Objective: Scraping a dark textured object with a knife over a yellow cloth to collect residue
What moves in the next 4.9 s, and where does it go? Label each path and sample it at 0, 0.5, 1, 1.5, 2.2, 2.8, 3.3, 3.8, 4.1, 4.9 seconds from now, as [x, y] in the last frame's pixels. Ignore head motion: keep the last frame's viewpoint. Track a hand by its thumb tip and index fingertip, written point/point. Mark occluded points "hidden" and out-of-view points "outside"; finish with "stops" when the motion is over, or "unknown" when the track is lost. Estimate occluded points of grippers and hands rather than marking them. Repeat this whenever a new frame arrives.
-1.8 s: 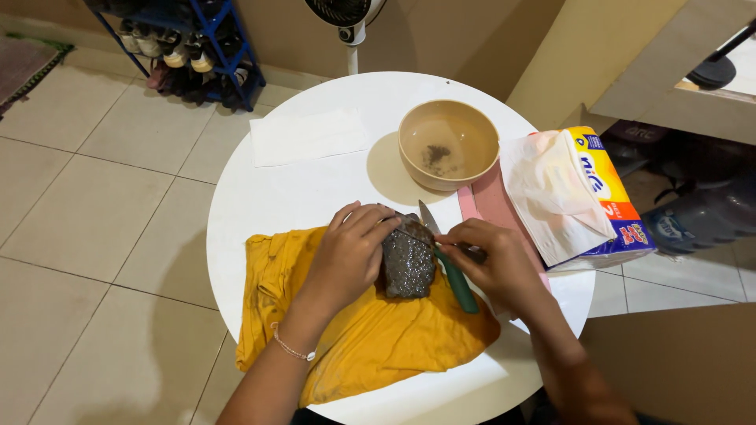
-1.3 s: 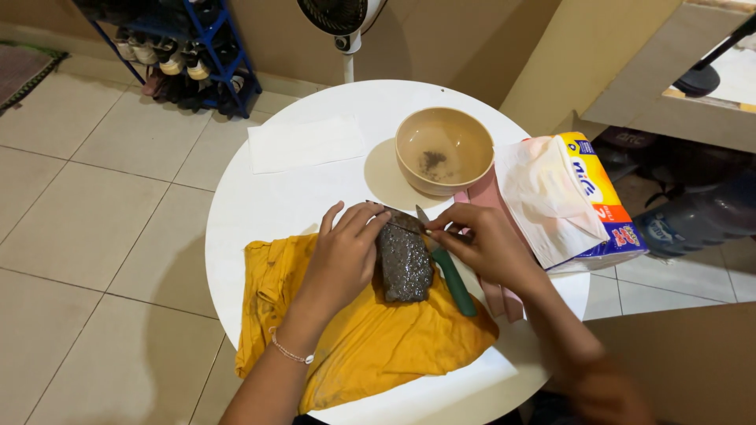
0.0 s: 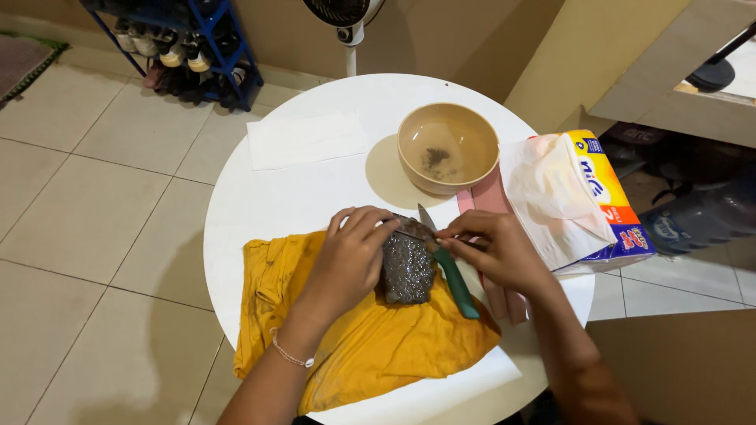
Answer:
right hand: [445, 245]/[441, 239] [443, 244]/[440, 236] [435, 247]/[431, 238] [437, 242]/[433, 235] [450, 245]/[446, 238] [451, 244]/[447, 236] [447, 244]/[445, 238] [458, 247]/[454, 243] [440, 241]/[435, 234] [448, 234]/[438, 224]

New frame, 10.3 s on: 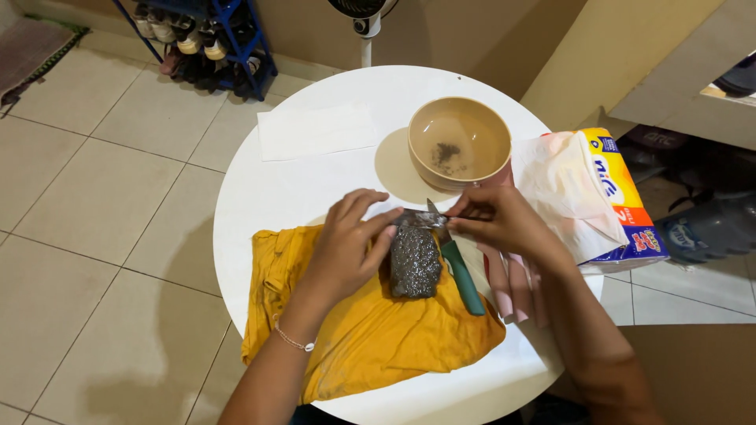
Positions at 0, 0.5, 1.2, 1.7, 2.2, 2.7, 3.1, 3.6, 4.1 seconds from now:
knife with dark wooden handle: [441, 220] [447, 220] [451, 220] [451, 220] [448, 223] [452, 213] [441, 221] [459, 224] [455, 221]
left hand: [390, 229]/[400, 215] [399, 234]/[407, 215] [409, 241]/[415, 216] [407, 240]/[415, 216] [406, 236]/[412, 218] [396, 231]/[412, 199] [396, 241]/[409, 231] [412, 252]/[423, 234] [413, 251]/[419, 231]
right hand: [445, 234]/[445, 222] [451, 233]/[450, 222] [457, 230]/[457, 219] [456, 229]/[456, 218] [455, 232]/[452, 221] [457, 235]/[458, 212] [454, 237]/[450, 220] [474, 242]/[472, 229] [470, 236]/[467, 225]

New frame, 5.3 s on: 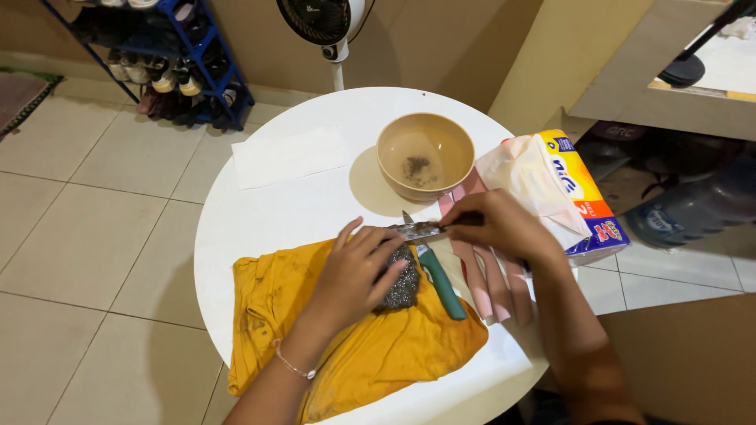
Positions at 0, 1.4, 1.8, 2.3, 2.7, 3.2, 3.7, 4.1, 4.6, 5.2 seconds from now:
knife with dark wooden handle: [433, 228] [433, 225] [421, 228] [418, 229] [416, 231] [412, 233] [416, 232] [425, 226] [426, 225] [415, 232]
left hand: [405, 263]/[404, 243] [404, 266]/[405, 244] [394, 259]/[392, 249] [394, 257]/[390, 253] [391, 256]/[388, 252] [386, 256]/[383, 256] [391, 257]/[389, 254] [398, 261]/[398, 248] [399, 261]/[400, 246] [389, 256]/[388, 253]
right hand: [450, 238]/[445, 228] [450, 233]/[444, 223] [436, 232]/[430, 223] [436, 232]/[428, 224] [432, 232]/[423, 224] [427, 235]/[421, 227] [431, 233]/[425, 225] [442, 229]/[433, 220] [443, 230]/[434, 220] [431, 236]/[423, 224]

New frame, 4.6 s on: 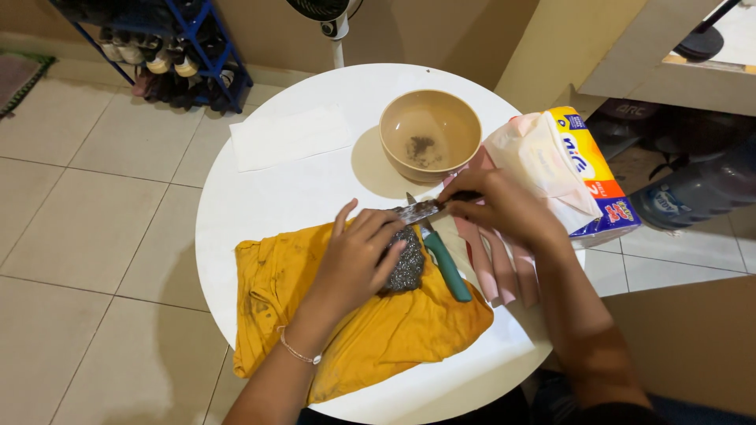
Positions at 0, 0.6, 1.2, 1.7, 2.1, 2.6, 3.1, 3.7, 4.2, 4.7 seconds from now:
knife with dark wooden handle: [431, 207] [420, 214] [422, 217] [423, 216] [430, 207] [427, 207] [434, 208] [427, 210] [420, 205] [419, 217]
left hand: [404, 244]/[404, 229] [394, 238]/[392, 236] [395, 236]/[390, 237] [398, 241]/[394, 238] [404, 240]/[400, 223] [405, 241]/[399, 227] [409, 246]/[406, 228] [404, 241]/[397, 229] [356, 216]/[365, 195] [360, 229]/[385, 205]
right hand: [449, 211]/[439, 201] [436, 218]/[428, 206] [436, 223]/[430, 213] [440, 218]/[433, 208] [447, 213]/[437, 202] [447, 211]/[436, 202] [452, 209]/[444, 200] [445, 214]/[435, 205] [433, 221]/[426, 211] [430, 221]/[423, 221]

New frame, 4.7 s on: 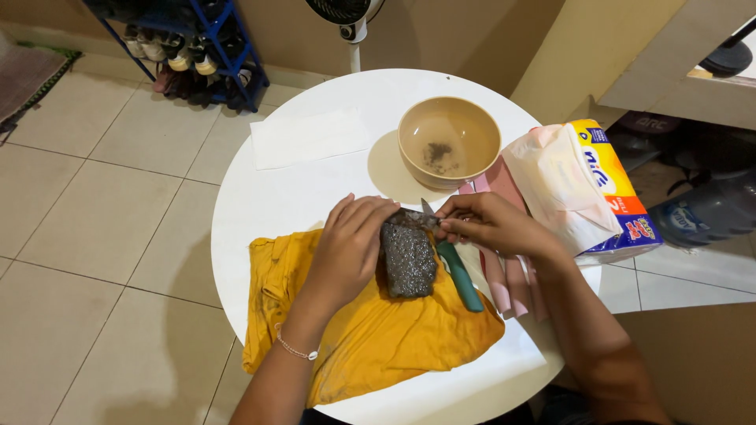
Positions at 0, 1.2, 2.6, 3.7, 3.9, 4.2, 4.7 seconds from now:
left hand: [374, 231]/[401, 208] [385, 223]/[398, 211] [371, 215]/[377, 202] [379, 221]/[383, 221] stops
right hand: [444, 226]/[436, 226] [458, 239]/[442, 233] [460, 223]/[455, 231] [462, 191]/[469, 180] [454, 158]/[461, 156] [447, 146]/[453, 143] [453, 156]/[449, 151]

